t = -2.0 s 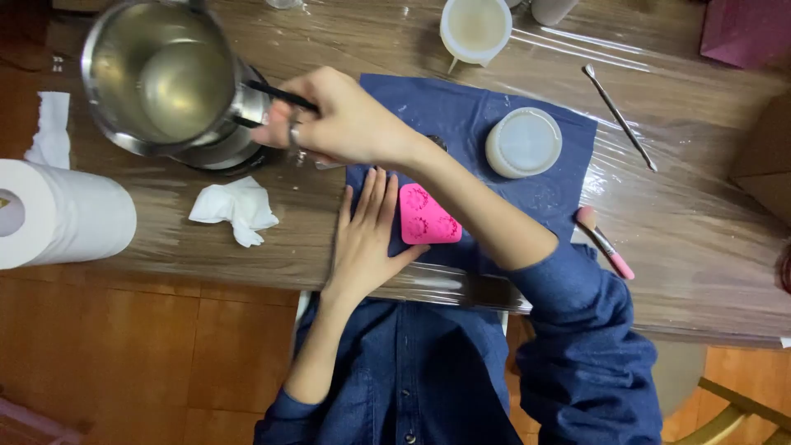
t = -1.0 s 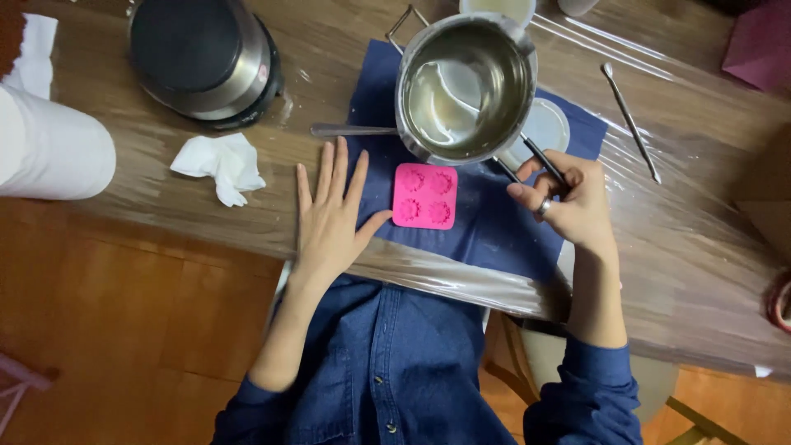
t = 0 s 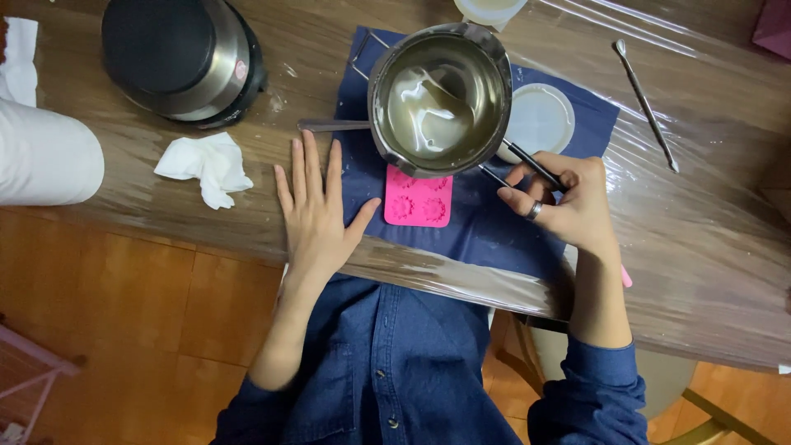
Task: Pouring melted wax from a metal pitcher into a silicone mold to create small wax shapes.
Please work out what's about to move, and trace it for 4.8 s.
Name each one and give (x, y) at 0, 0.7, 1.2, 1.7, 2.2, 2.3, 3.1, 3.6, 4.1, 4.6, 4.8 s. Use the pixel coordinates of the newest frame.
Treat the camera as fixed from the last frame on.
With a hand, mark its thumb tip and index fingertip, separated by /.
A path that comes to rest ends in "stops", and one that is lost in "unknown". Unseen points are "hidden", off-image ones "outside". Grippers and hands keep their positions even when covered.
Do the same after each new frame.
steel pitcher with black handle: (440, 100) (439, 106) (437, 109) (432, 113) (431, 111) (431, 111) (428, 114) (430, 114) (431, 113) (436, 110) (440, 100)

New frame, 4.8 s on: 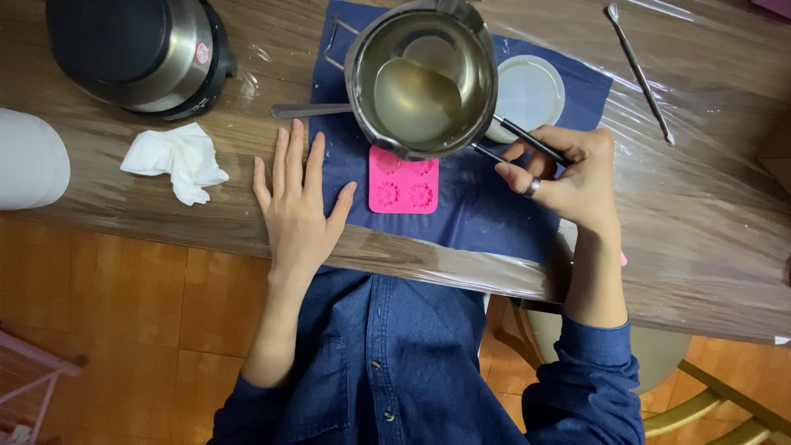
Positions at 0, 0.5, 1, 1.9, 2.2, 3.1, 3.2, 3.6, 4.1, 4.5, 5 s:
steel pitcher with black handle: (421, 79) (475, 62) (566, 61) (607, 27) (572, 43) (412, 86) (389, 94) (372, 114) (376, 122) (438, 120) (482, 96)
crumpled white tissue: (177, 161) (177, 161) (177, 161) (177, 161) (177, 161) (284, 191) (311, 202) (301, 189) (289, 171) (278, 157) (308, 186)
right hand: (500, 168)/(512, 157) (533, 165)/(543, 162) (578, 178)/(589, 186) (648, 165)/(648, 175) (643, 183)/(640, 190) (511, 222)/(514, 217) (491, 231)/(495, 223) (469, 233)/(474, 224) (469, 236)/(471, 229) (528, 239)/(528, 240) (569, 237)/(567, 240)

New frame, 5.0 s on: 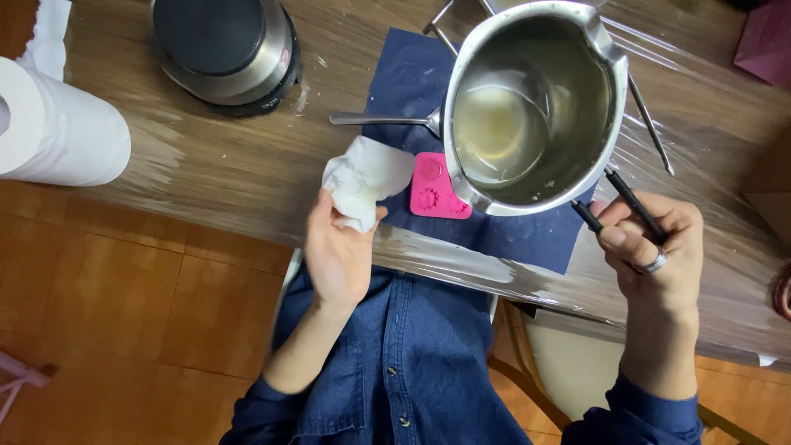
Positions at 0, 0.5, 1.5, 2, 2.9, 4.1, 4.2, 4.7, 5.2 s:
steel pitcher with black handle: (534, 109) (500, 146) (520, 109) (488, 143) (476, 158) (553, 97) (569, 94) (595, 92) (607, 98)
crumpled white tissue: (365, 179) (391, 177) (378, 225) (408, 239) (379, 213) (271, 173) (266, 169) (236, 157) (236, 157)
left hand: (324, 193)/(345, 171) (379, 189)/(386, 187) (368, 212)/(360, 222) (402, 208)/(395, 139) (378, 189)/(388, 189) (262, 167)/(265, 144) (260, 161)/(227, 133) (265, 178)/(253, 173) (372, 200)/(363, 186)
right hand: (608, 229)/(602, 235) (589, 253)/(585, 254) (595, 217)/(592, 223) (573, 242)/(570, 245) (568, 248)/(568, 254) (591, 202)/(595, 208) (602, 201)/(607, 207) (629, 204)/(630, 206) (651, 213)/(649, 217)

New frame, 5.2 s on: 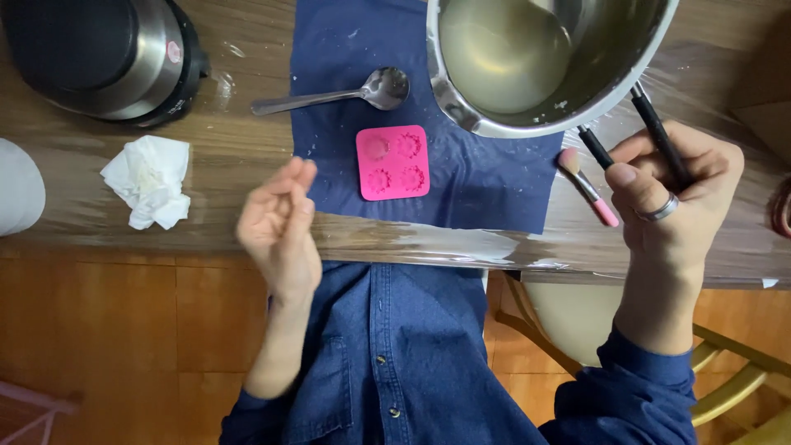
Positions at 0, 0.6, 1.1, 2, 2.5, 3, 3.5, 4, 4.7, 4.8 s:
steel pitcher with black handle: (548, 35) (551, 34) (504, 64) (431, 89) (424, 100) (420, 106) (420, 108) (417, 112) stops
left hand: (311, 198)/(295, 185) (358, 248)/(339, 203) (286, 190)/(291, 182) (311, 183)/(314, 171) (304, 183)/(301, 170) (297, 184)/(288, 163) (298, 184)/(295, 171) stops
right hand: (613, 165)/(613, 168) (609, 166)/(609, 169) (563, 183)/(569, 180) (491, 184)/(502, 175) (489, 187)/(500, 177) (488, 190)/(499, 180) (488, 193)/(500, 185) (486, 197)/(499, 188) stops

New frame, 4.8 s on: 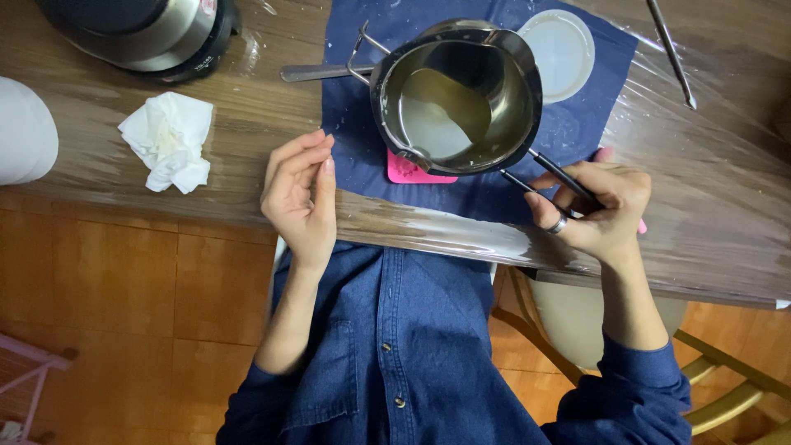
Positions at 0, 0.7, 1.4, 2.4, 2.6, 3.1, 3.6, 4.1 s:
steel pitcher with black handle: (456, 98) (462, 95) (461, 95) (460, 96) (458, 96) (470, 90) (532, 77) (527, 94)
right hand: (523, 195)/(536, 185) (533, 190)/(544, 188) (531, 189)/(547, 197) (530, 190)/(545, 199) (528, 191)/(546, 197) (537, 187)/(552, 193) (578, 182)/(587, 190) (575, 194)/(592, 198)

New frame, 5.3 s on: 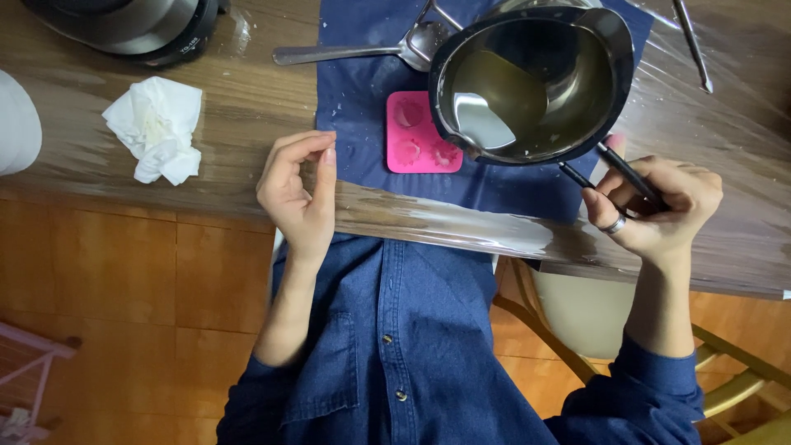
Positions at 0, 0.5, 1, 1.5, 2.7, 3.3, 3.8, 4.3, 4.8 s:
steel pitcher with black handle: (530, 84) (531, 80) (536, 51) (530, 44) (516, 52) (516, 50) (526, 46) (535, 44) (551, 29)
right hand: (582, 189)/(604, 199) (583, 186)/(603, 189) (584, 160)/(596, 167) (577, 151)/(592, 155) (569, 161)/(588, 160) (567, 159)/(588, 158) (574, 154)/(594, 153) (585, 147)/(599, 157) (596, 136)/(614, 144)

